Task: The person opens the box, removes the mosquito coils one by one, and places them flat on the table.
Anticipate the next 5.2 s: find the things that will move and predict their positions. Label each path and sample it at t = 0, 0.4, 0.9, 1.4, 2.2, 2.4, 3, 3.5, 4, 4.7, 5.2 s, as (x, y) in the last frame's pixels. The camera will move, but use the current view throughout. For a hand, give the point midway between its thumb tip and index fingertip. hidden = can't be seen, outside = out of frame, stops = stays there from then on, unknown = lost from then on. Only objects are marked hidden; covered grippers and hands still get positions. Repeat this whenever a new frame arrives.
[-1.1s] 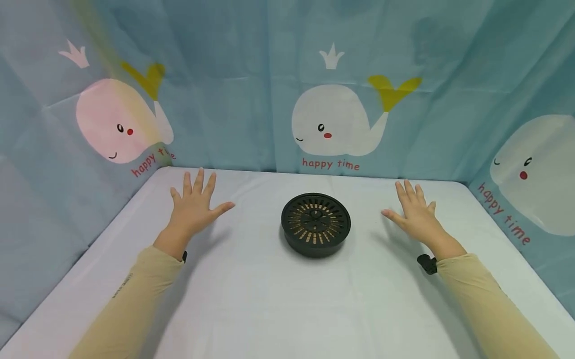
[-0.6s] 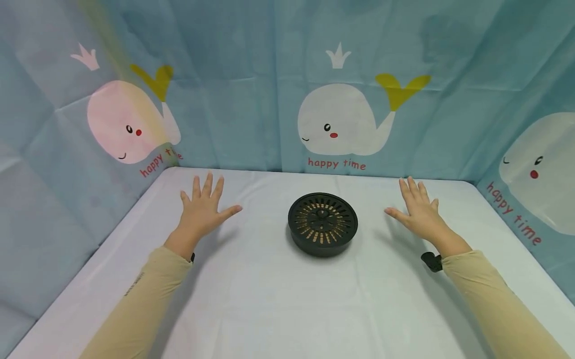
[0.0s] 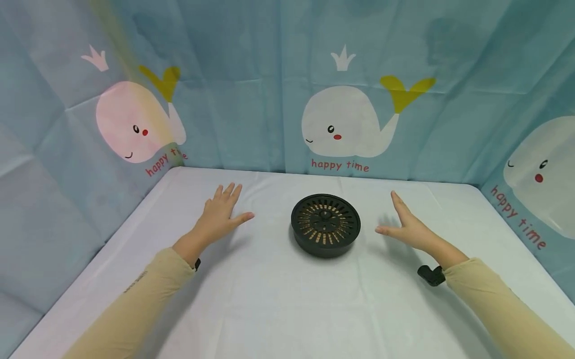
left hand: (239, 200) (262, 207) (285, 212) (305, 213) (321, 209) stops
right hand: (381, 209) (364, 223) (354, 228) (348, 231) (342, 232) unknown

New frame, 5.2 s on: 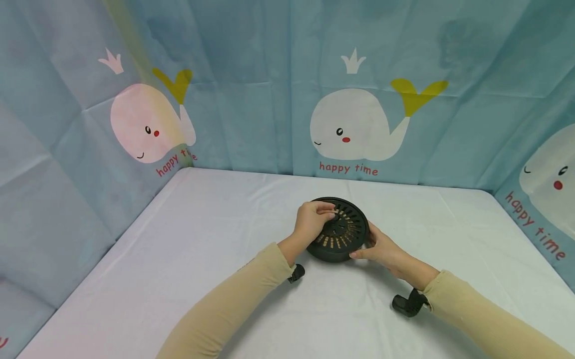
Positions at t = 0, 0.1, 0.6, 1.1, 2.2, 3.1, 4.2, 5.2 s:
black slotted round lid: (337, 224) (337, 224) (336, 223) (334, 219) (306, 212) (281, 213) (261, 218) (251, 226)
left hand: (330, 211) (331, 211) (329, 208) (326, 203) (295, 197) (269, 197) (247, 203) (240, 212)

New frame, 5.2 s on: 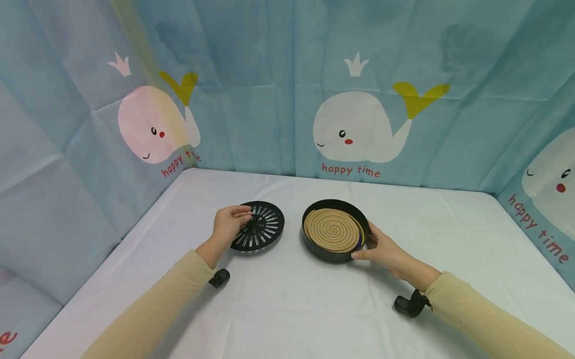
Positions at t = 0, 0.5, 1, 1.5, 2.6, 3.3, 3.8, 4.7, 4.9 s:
left hand: (243, 212) (245, 214) (246, 216) (242, 209) (270, 212) (300, 221) (304, 223) (304, 224) unknown

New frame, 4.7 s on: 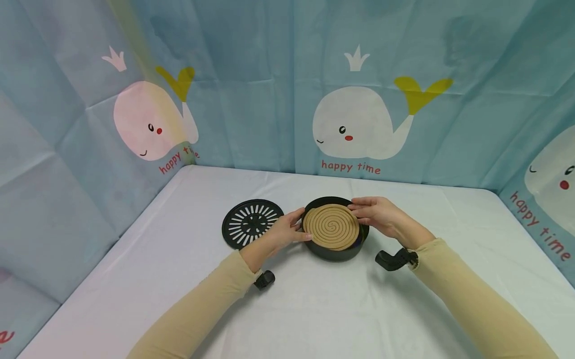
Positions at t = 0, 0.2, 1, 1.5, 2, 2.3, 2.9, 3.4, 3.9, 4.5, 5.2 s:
tan mosquito coil: (332, 226) (333, 225) (333, 224) (337, 222) (335, 218) (345, 211) (376, 190) (389, 187) (388, 192) (386, 196) (384, 198)
right hand: (348, 207) (347, 207) (341, 212) (346, 209) (343, 205) (356, 197) (390, 182) (402, 182) (399, 189) (398, 193) (401, 197)

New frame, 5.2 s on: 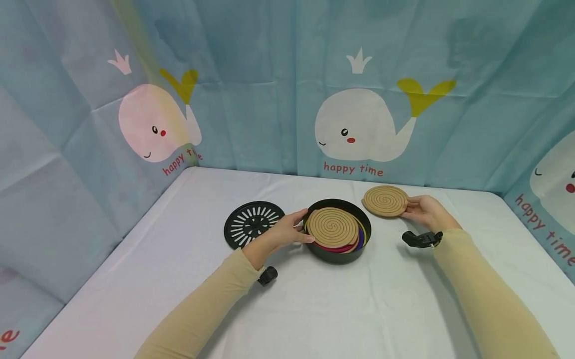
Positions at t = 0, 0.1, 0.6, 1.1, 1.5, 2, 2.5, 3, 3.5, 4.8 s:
right hand: (404, 200) (406, 200) (417, 202) (421, 205) (422, 205) (409, 203) (383, 205) (362, 204) (357, 207) (340, 212)

